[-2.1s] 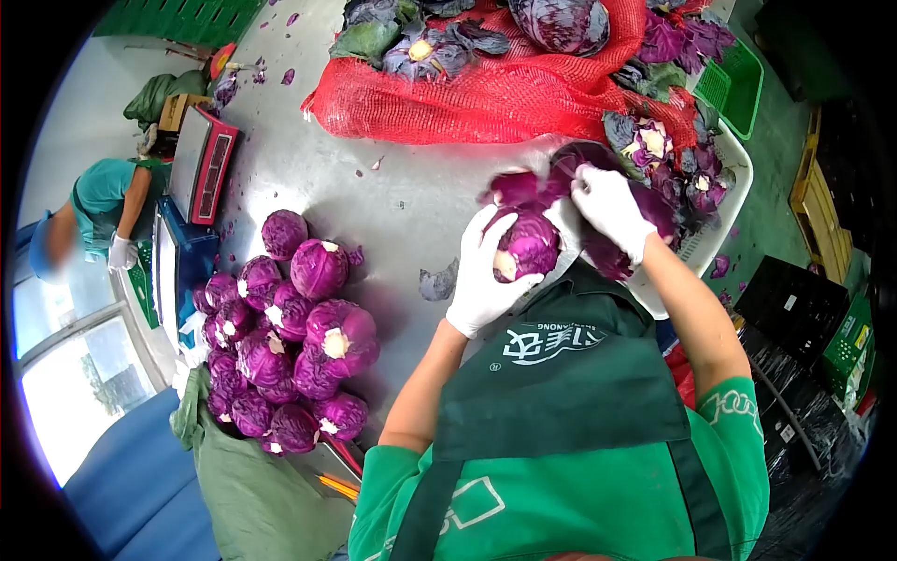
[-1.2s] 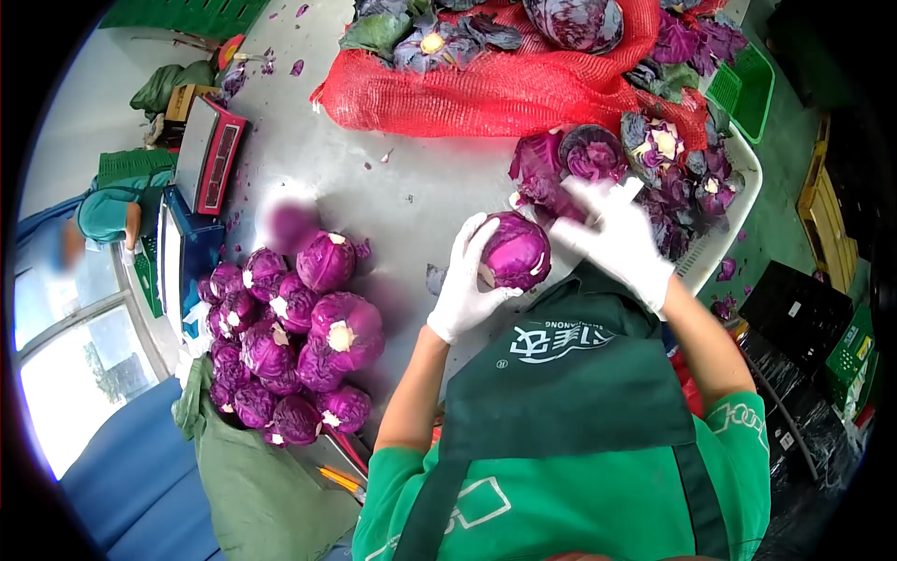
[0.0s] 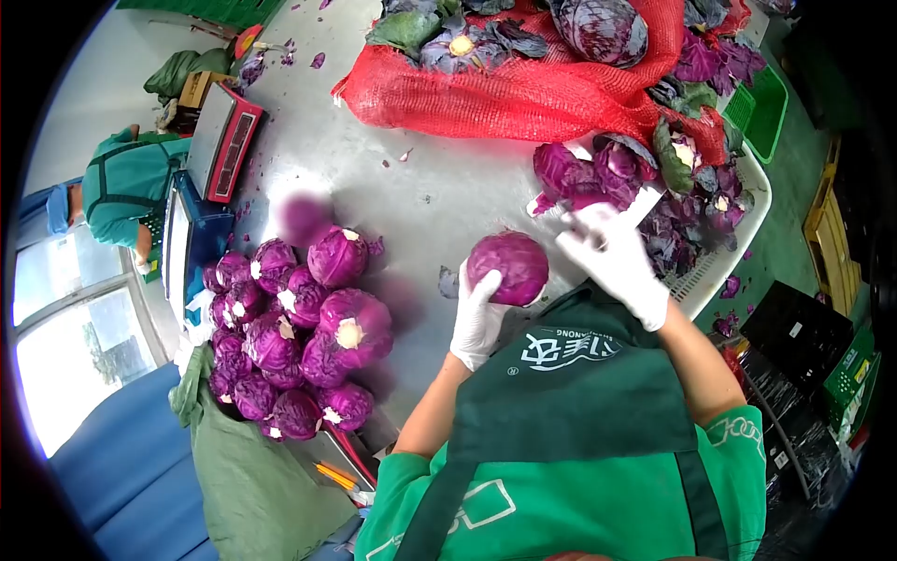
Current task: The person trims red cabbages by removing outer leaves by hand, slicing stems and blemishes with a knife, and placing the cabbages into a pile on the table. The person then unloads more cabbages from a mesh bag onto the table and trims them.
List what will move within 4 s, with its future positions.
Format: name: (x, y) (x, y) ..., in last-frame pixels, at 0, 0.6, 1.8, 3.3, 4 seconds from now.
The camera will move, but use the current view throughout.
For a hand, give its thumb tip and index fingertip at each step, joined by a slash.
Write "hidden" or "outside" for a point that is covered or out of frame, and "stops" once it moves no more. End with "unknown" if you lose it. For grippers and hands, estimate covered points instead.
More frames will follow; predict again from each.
red cabbage: (507, 268) (517, 264) (526, 270) (531, 247) (520, 264)
knife: (584, 231) (579, 248) (536, 234) (545, 250) hidden
bunch of purple cabbage leaves: (591, 171) (591, 171) (591, 171) (591, 171) (602, 155)
left hand: (497, 272)/(490, 244) (473, 249)/(511, 244) (553, 301)/(500, 247) (558, 278)/(505, 218) (545, 293)/(483, 238)
right hand: (559, 248)/(568, 220) (563, 269)/(569, 237) (538, 275)/(541, 238) (566, 266)/(564, 221) (609, 189)/(617, 162)

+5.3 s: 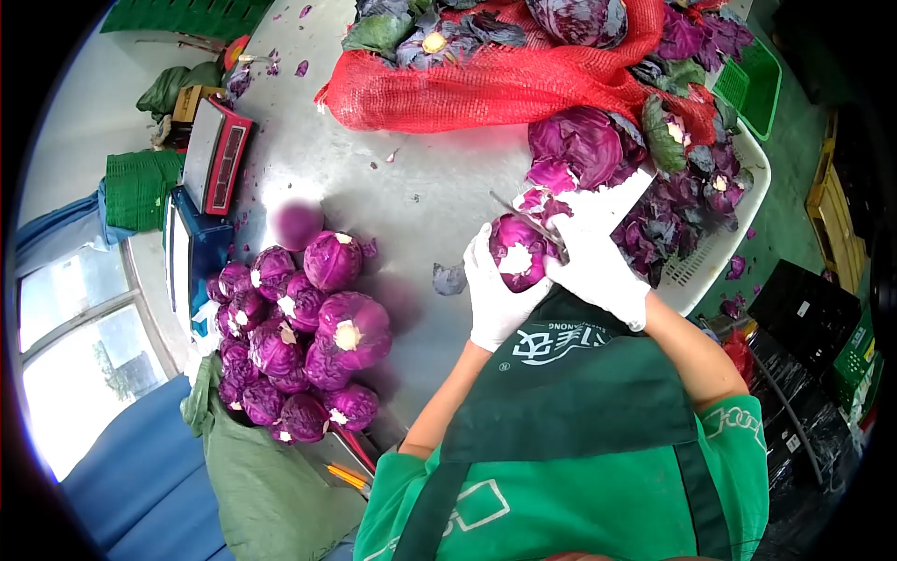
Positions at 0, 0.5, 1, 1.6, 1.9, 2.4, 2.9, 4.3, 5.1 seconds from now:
red cabbage: (520, 252) (510, 267) (510, 275) (498, 271) (493, 273) (476, 253) (461, 252) (222, 318) hidden
red cabbage: (437, 48) (437, 48) (437, 48) (437, 48) (437, 48) (437, 48) (437, 48) (437, 48) (482, 75)
knife: (534, 224) (537, 238) (554, 172) (593, 132) (509, 222) (539, 147) (558, 125) hidden (682, 217)
bunch of purple cabbage leaves: (583, 149) (583, 149) (582, 147) (582, 147) (580, 148) (580, 148) (580, 148) (680, 178) (740, 172)
left hand: (548, 275)/(483, 225) (534, 297)/(469, 244) (526, 307)/(476, 243) (512, 318)/(474, 230) (504, 321)/(467, 231) (427, 268)/(488, 237) (423, 264)/(462, 229) (231, 316)/(206, 322) (461, 59)/(443, 45)
right hand: (552, 255)/(553, 230) (524, 245)/(531, 230) (569, 191)/(568, 170) (590, 157)/(598, 144) (522, 253)/(520, 225) (551, 179)/(547, 160) (522, 185)/(521, 172) (691, 232)/(689, 210) (711, 163)/(713, 148)

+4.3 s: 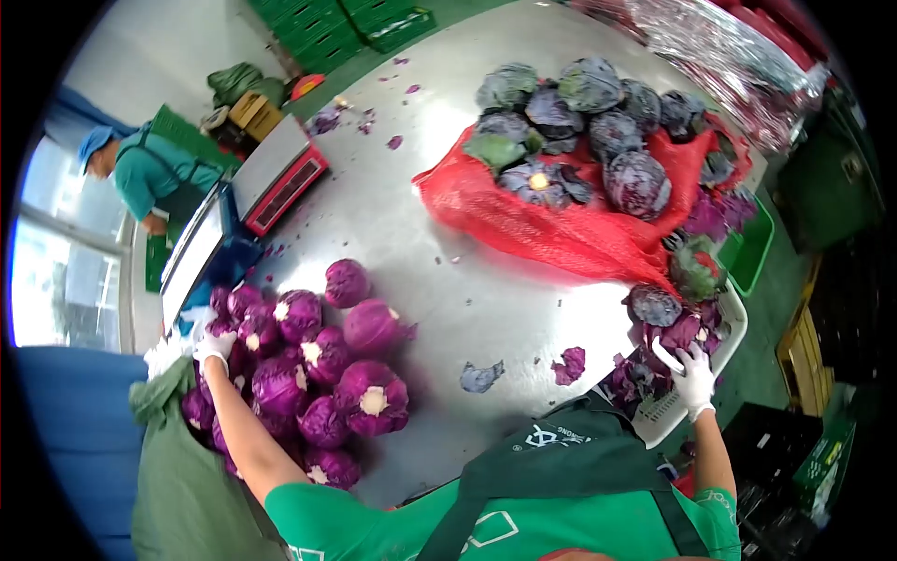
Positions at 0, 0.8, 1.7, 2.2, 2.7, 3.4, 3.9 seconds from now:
red cabbage: (540, 184) (563, 219) (544, 322) (568, 314) (610, 324) (568, 355) (547, 369)
knife: hidden (674, 354) (574, 312) (625, 273) (691, 301) (628, 306) (597, 308)
bunch of purple cabbage leaves: (676, 325) (724, 320) hidden hidden hidden hidden hidden
left hand: (232, 333)/(202, 325) (556, 203)/(545, 186) (549, 354)/(514, 322) (582, 335)/(539, 291) (613, 348)/(602, 299) (588, 378)/(558, 319) (550, 401)/(538, 341)
right hand: (677, 369)/(679, 351) (704, 314)/(705, 303) (572, 334)/(576, 304) (607, 310)/(595, 281) (650, 321)/(653, 298) (613, 357)/(628, 322) (604, 324)/(608, 318)

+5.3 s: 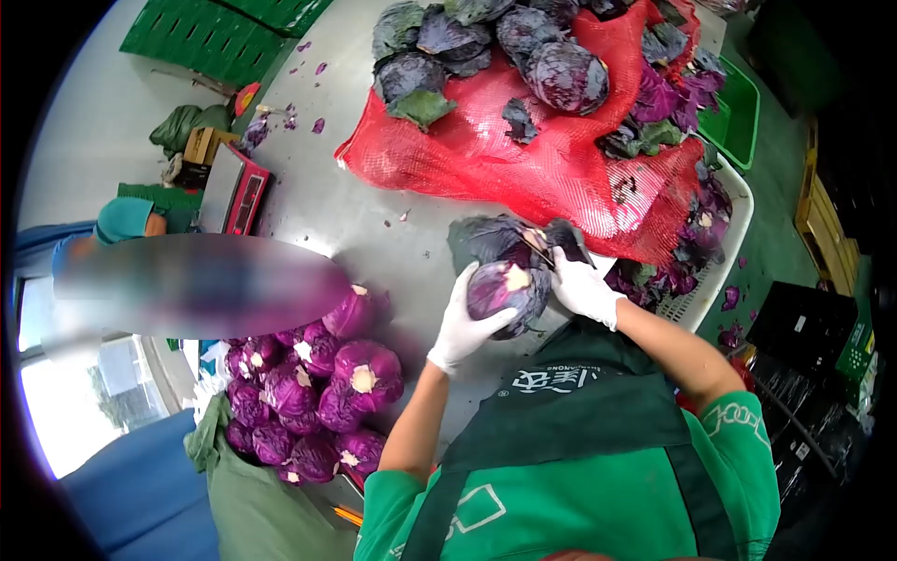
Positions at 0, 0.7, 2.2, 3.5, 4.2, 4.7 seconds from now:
red cabbage: (505, 295) (521, 258) (518, 288) (488, 182) (550, 257) (545, 250)
knife: (541, 255) (737, 232) (571, 200) (547, 170) (584, 236) (548, 237)
bunch of dark outer cabbage leaves: (512, 241) (725, 183) (714, 206) hidden hidden hidden
left hand: (513, 312)/(480, 265) (549, 287)/(496, 225) (538, 313)/(483, 267) (508, 195)/(458, 154) (564, 284)/(523, 221) (560, 278)/(525, 214)
right hand: (554, 274)/(556, 245) (734, 217)/(728, 226) (571, 213)/(574, 187) (544, 188)/(543, 163) (600, 265)/(599, 241) (567, 258)/(562, 218)

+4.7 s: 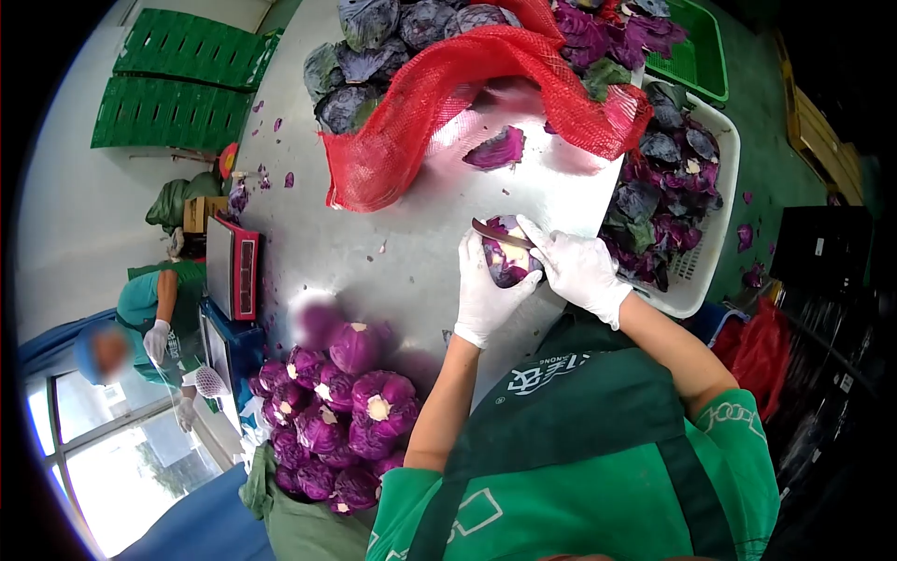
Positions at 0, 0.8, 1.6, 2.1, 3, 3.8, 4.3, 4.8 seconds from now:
red cabbage: (510, 252) (513, 276) (511, 277) (513, 273) (491, 283) (486, 289) stops
knife: (510, 238) (505, 246) (502, 259) (568, 173) (552, 253) (484, 287) (490, 280) (496, 272)
left hand: (533, 276)/(481, 222) (538, 304)/(483, 239) (532, 305)/(478, 238) (528, 309)/(485, 248) (487, 281)/(455, 254) (514, 309)/(457, 264) (520, 322)/(457, 273) (519, 317)/(456, 271)
right hand: (536, 254)/(519, 215) (522, 273)/(518, 235) (525, 292)/(509, 247) (565, 200)/(576, 194) (538, 262)/(541, 242) (511, 294)/(495, 259) (523, 214)/(521, 210) (514, 292)/(501, 257)

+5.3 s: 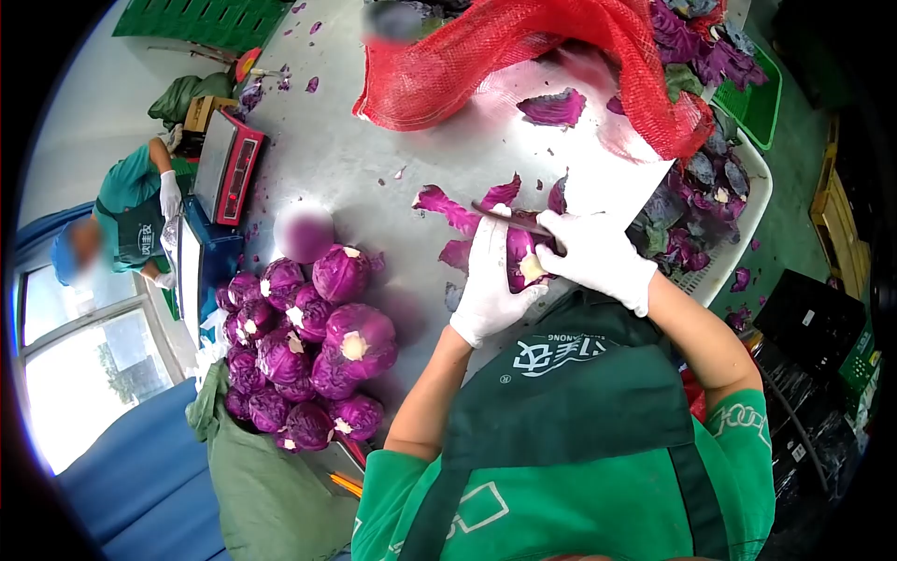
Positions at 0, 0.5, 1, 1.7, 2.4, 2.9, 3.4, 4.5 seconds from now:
red cabbage: (524, 255) (530, 257) (531, 258) (508, 257) (507, 263) (517, 267) (525, 267) (498, 236)
knife: (519, 223) (526, 217) (576, 148) (543, 242) (545, 194) (522, 231) (553, 201) (541, 213)
left hand: (539, 284)/(505, 210) (537, 289)/(514, 208) (530, 300)/(521, 225) (526, 294)/(470, 220) (527, 290)/(472, 230) (533, 299)/(500, 226) (534, 302)/(514, 231) (514, 270)/(455, 223)
right hand: (541, 254)/(548, 234) (539, 254)/(542, 223) (584, 170)/(587, 155) (528, 258)/(541, 223) (559, 204)/(558, 191) (536, 265)/(542, 239) (551, 228)/(556, 214) (530, 225)/(528, 202)

